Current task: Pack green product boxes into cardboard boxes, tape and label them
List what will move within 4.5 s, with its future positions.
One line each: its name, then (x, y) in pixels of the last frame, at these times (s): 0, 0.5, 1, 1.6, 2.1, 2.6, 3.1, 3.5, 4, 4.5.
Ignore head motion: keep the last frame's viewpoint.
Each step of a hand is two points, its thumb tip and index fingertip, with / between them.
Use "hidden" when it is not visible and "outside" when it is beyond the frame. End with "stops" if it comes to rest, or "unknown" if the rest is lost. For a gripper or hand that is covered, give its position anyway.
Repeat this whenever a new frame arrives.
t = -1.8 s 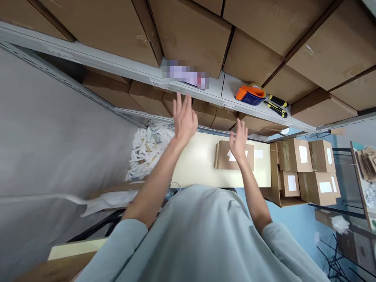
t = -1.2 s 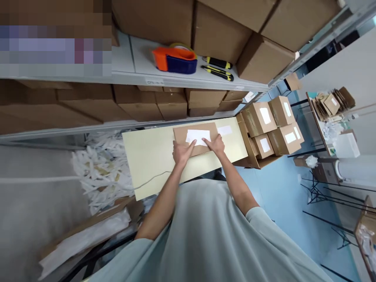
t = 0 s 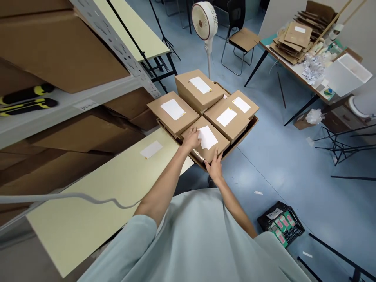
left hand: (202, 139)/(203, 134) (140, 180)/(142, 176) outside outside outside outside outside outside outside outside
right hand: (206, 161)/(218, 149) (179, 157)/(184, 146) outside outside outside outside outside outside outside unknown

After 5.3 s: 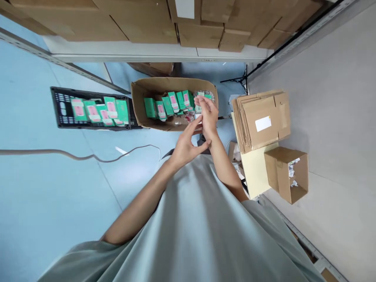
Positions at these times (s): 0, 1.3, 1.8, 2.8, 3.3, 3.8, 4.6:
green product box with pink picture: hidden hidden (163, 82) (194, 98) (194, 101) (186, 105) (226, 194)
left hand: (212, 142)/(203, 116) (169, 120)/(149, 92) (155, 121)/(144, 100) (184, 112)/(185, 109) (189, 118)/(190, 116) (182, 106)/(178, 104) (245, 197)/(245, 185)
right hand: (201, 92)/(197, 98) (146, 63)/(148, 68) (149, 81)/(153, 88) (191, 102)/(197, 102) (192, 106)/(198, 103) (183, 112)/(191, 113) (214, 198)/(222, 193)

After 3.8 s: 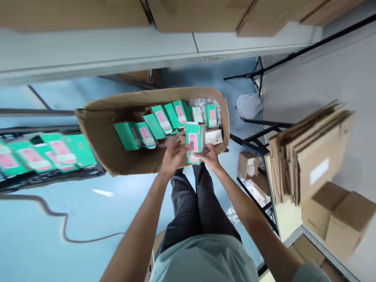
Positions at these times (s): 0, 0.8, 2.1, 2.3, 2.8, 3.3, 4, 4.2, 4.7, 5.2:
green product box with pink picture: (195, 143) outside outside outside outside outside outside outside outside outside
left hand: (189, 145)/(180, 137) outside outside outside outside outside outside outside outside outside
right hand: (192, 158)/(204, 153) outside outside outside outside outside outside outside outside outside

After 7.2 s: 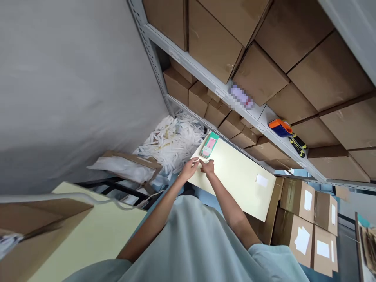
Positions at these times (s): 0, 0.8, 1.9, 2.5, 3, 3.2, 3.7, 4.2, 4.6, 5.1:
foldable cardboard box with a white and yellow label: hidden hidden hidden hidden hidden outside (248, 249) (257, 184) (259, 174) (272, 182)
left hand: (200, 161)/(200, 160) outside/(119, 281) outside unknown

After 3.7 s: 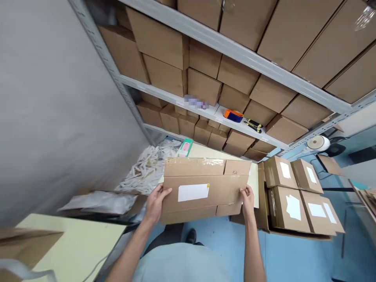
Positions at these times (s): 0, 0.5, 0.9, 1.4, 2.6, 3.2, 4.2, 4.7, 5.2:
foldable cardboard box with a white and yellow label: (204, 189) (213, 150) (212, 143) (224, 146) (231, 150) (225, 153) (220, 158) stops
left hand: (172, 188)/(169, 184) (196, 156)/(195, 153) (196, 153)/(196, 149) (202, 150)/(201, 150) (217, 160)/(214, 147) (214, 157)/(212, 156) (211, 160)/(207, 160) stops
right hand: (241, 188)/(242, 185) (236, 172)/(237, 176) (232, 166)/(234, 169) (233, 169)/(233, 170) (243, 157)/(243, 157) (234, 163)/(236, 165) (229, 166)/(229, 168) stops

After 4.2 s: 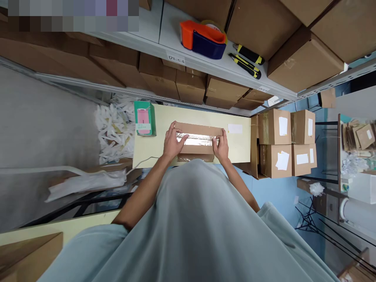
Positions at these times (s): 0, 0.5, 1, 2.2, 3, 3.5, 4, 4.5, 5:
foldable cardboard box with a white and yellow label: (198, 142) (198, 142) (198, 143) (195, 145) (190, 146) stops
orange and blue tape dispenser: (203, 39) (203, 39) (203, 39) (203, 39) (192, 36) (180, 131) (183, 139) (180, 145) (200, 153)
left hand: (188, 135)/(182, 134) (187, 135)/(183, 132) (186, 135)/(182, 134) (183, 119)/(184, 121) (179, 95)/(186, 93) (175, 151)/(175, 147) (148, 143)/(147, 131) (160, 142)/(163, 141) (160, 145)/(163, 146)
right hand: (214, 138)/(214, 139) (216, 138)/(214, 140) (217, 138)/(215, 140) (216, 120)/(215, 119) (200, 56)/(202, 42) (175, 146)/(178, 134) (175, 152)/(178, 140) (185, 157)/(188, 144) (201, 161)/(206, 156)

